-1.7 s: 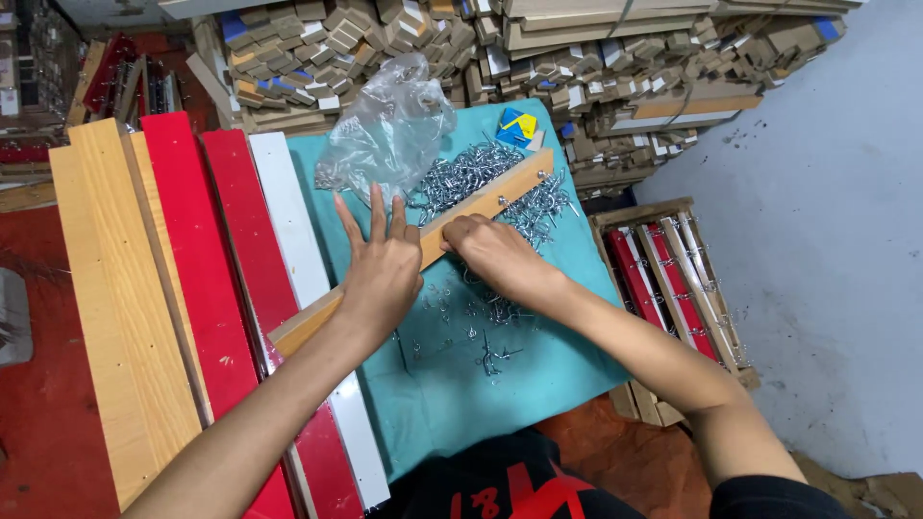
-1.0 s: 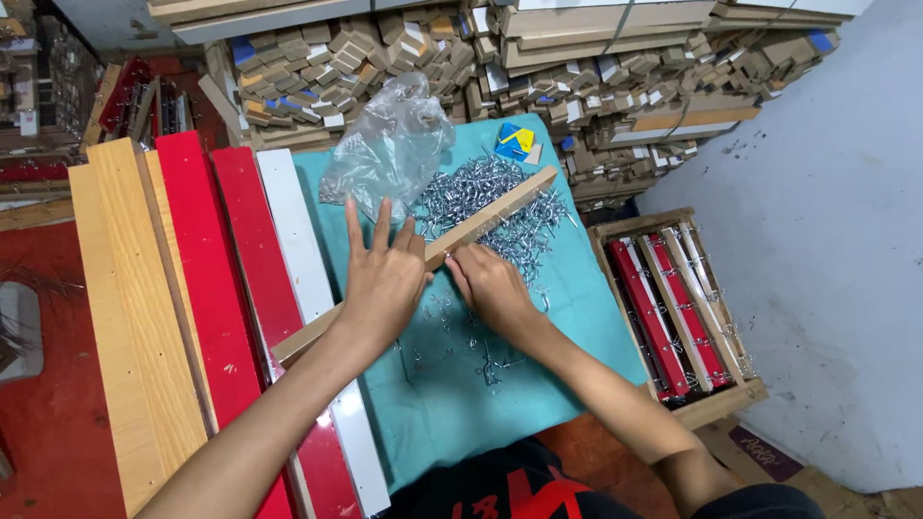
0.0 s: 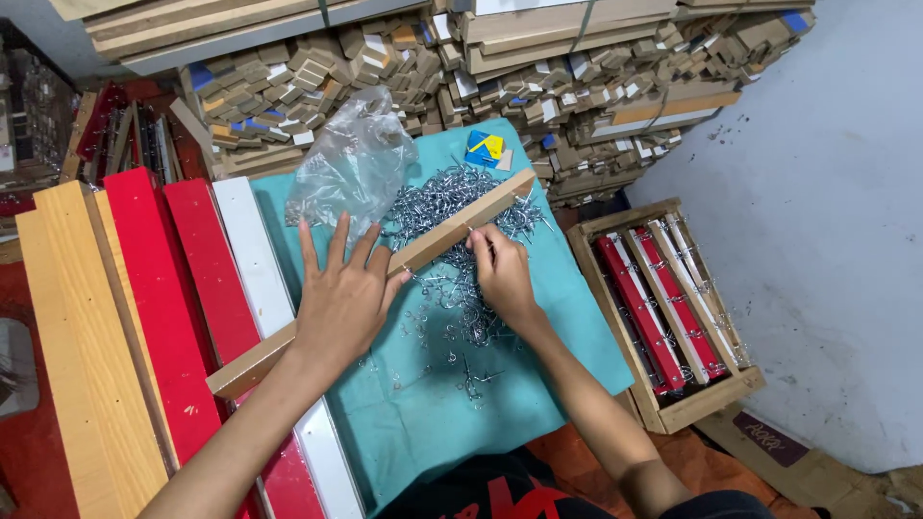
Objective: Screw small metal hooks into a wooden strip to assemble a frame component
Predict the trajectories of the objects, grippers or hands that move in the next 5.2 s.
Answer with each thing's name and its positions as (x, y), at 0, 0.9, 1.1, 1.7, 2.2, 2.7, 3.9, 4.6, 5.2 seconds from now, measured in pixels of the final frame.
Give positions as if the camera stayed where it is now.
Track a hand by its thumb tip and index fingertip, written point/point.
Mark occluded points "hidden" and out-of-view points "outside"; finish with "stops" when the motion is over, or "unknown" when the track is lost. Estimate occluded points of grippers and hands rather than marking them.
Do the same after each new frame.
light wooden strip: (387, 274) (318, 318) (316, 320) (319, 323) (317, 326) (333, 302) (362, 258) (367, 265) (371, 263)
small metal hook: (410, 274) hidden hidden hidden hidden hidden (390, 249) (395, 255) (399, 254)
left hand: (410, 275)/(386, 256) (394, 279)/(362, 262) (391, 279)/(368, 271) (391, 279)/(370, 272) (392, 281)/(368, 271) (391, 269)/(360, 252) (364, 262)/(330, 260) (369, 268)/(336, 267) (375, 281)/(346, 260)
right hand: (475, 236)/(470, 250) (413, 270)/(419, 281) (413, 268)/(410, 288) (409, 268)/(409, 276) (408, 267)/(413, 284) (423, 243)/(423, 261) (443, 200)/(444, 216) (444, 210)/(448, 223) (452, 212)/(455, 213)

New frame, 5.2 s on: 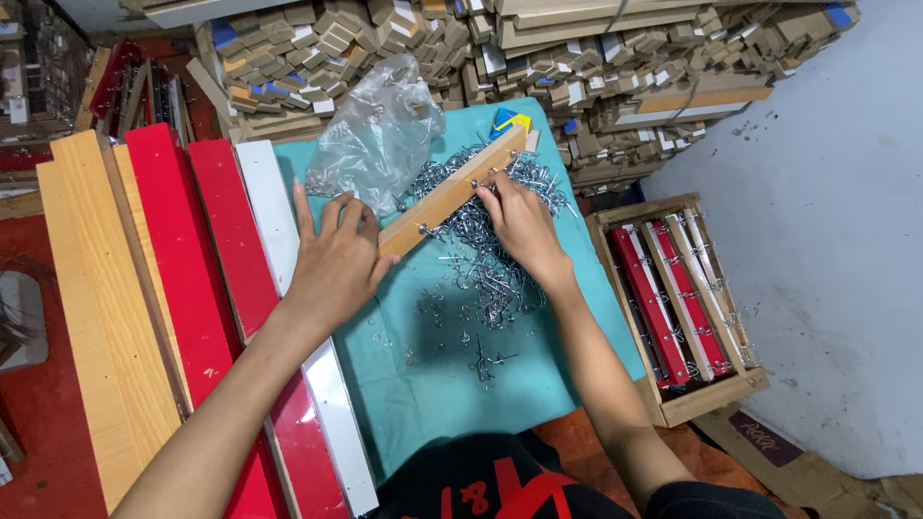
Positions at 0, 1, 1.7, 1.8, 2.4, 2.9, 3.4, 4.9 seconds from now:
light wooden strip: (395, 236) (399, 239) (404, 237) (402, 237) (401, 236) (419, 241) stops
small metal hook: (424, 229) (426, 230) (430, 229) (429, 229) (433, 219) (446, 222) stops
left hand: (399, 256)/(371, 232) (401, 258)/(372, 240) (406, 256)/(380, 250) (407, 257)/(380, 249) (388, 275)/(356, 271) (399, 279)/(372, 277) (395, 265)/(371, 276) (391, 306)/(370, 288)
right hand: (480, 190)/(482, 191) (525, 163)/(527, 145) (518, 152)/(520, 159) (521, 155)/(521, 160) (521, 149)/(521, 150) (514, 200)/(528, 179) (479, 254)/(493, 246) (428, 288)/(427, 276)

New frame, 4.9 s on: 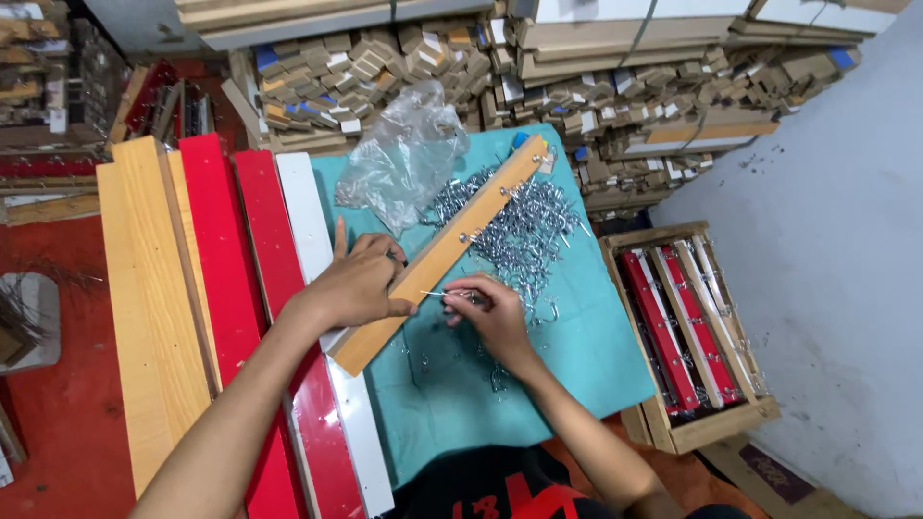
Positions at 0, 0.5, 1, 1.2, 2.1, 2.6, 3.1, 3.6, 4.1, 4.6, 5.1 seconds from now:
small metal hook: (441, 294) (432, 299) (432, 298) (427, 295) (416, 293) (419, 293) (425, 295) stops
left hand: (414, 311)/(394, 294) (413, 310)/(387, 297) (413, 313)/(387, 302) (409, 317)/(386, 301) (408, 315)/(395, 287) (418, 315)/(406, 282) (429, 256)/(421, 270) (429, 255)/(418, 278) stops
right hand: (448, 297)/(448, 285) (437, 306)/(436, 306) (439, 303)/(441, 308) (433, 298)/(440, 302) (425, 298)/(435, 311) (424, 302)/(439, 310) (430, 301)/(444, 309) (429, 302)/(441, 309) (428, 305)/(441, 311) (442, 303)/(438, 304) (436, 303)/(441, 309)

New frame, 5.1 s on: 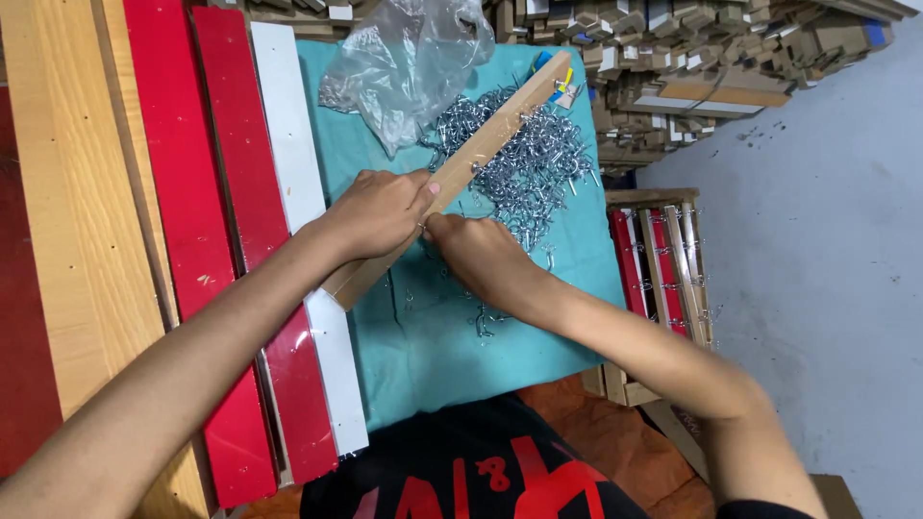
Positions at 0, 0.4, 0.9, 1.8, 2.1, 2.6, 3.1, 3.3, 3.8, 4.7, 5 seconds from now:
left hand: (432, 182)/(422, 204) (438, 184)/(429, 202) (431, 183)/(425, 205) (431, 182)/(426, 207) (436, 182)/(425, 202) (435, 186)/(428, 211) (434, 198)/(413, 207) (439, 201)/(400, 214) (445, 198)/(426, 205) (445, 188)/(413, 205) (444, 197)/(415, 204)
right hand: (434, 233)/(439, 241) (428, 232)/(423, 255) (430, 234)/(443, 240) (436, 236)/(444, 253) (423, 227)/(421, 251) (418, 227)/(428, 250) (424, 230)/(428, 261) (418, 228)/(434, 256) (420, 224)/(432, 247) (420, 222)/(423, 253) (428, 241)/(435, 240)

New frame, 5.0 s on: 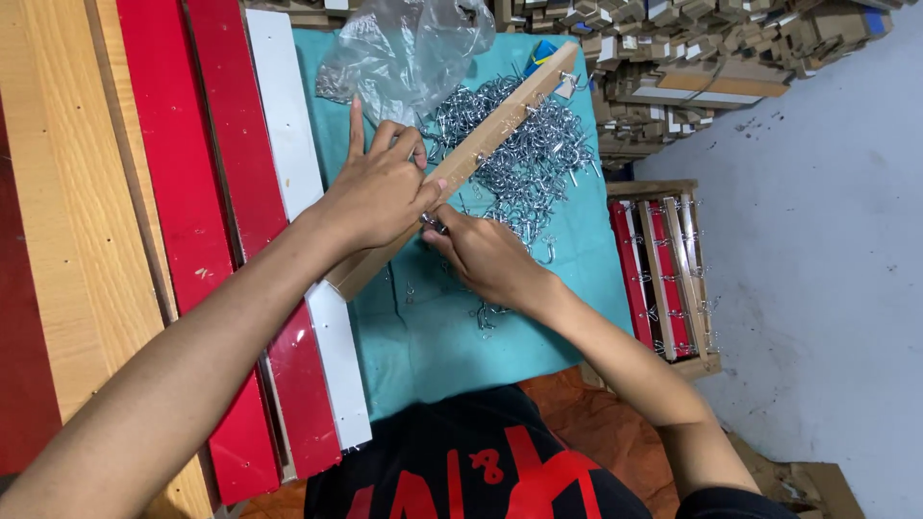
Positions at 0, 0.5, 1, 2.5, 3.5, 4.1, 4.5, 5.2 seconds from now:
light wooden strip: (453, 170) (454, 168) (459, 169) (459, 168) (462, 161) (463, 159) (467, 155) (473, 151)
left hand: (445, 187)/(415, 195) (448, 190)/(418, 198) (446, 205)/(415, 204) (439, 229)/(422, 224) (429, 208)/(406, 200) (410, 219)/(386, 204) (403, 236)/(381, 220) (405, 221)/(393, 217)
right hand: (429, 232)/(437, 232) (430, 227)/(434, 232) (483, 168)/(491, 165) (472, 170)/(474, 177) (491, 182)/(502, 160) (466, 239)/(476, 228) (468, 223)/(470, 224) (471, 241)/(470, 230)

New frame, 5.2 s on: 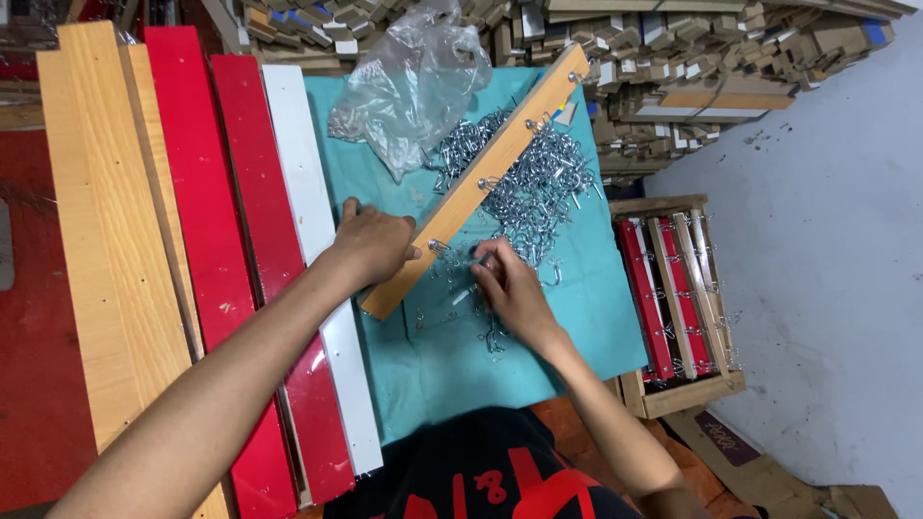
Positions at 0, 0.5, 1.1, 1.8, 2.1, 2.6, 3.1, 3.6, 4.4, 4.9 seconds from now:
small metal hook: (479, 261) (432, 300) (407, 300) stops
left hand: (413, 250)/(402, 246) (417, 264)/(402, 242) (417, 263)/(402, 238) (422, 262)/(391, 252) (410, 267)/(385, 259) (407, 270)/(385, 257) (407, 272)/(390, 244) (411, 277)/(390, 249) (402, 292)/(381, 260) (400, 290)/(383, 258)
right hand: (476, 268)/(474, 257) (431, 304)/(426, 294) (409, 307)/(408, 299) (412, 301)/(408, 299) (408, 302)/(406, 305) (407, 307)/(406, 310) (409, 301)/(404, 303) (409, 301)/(406, 308) stops

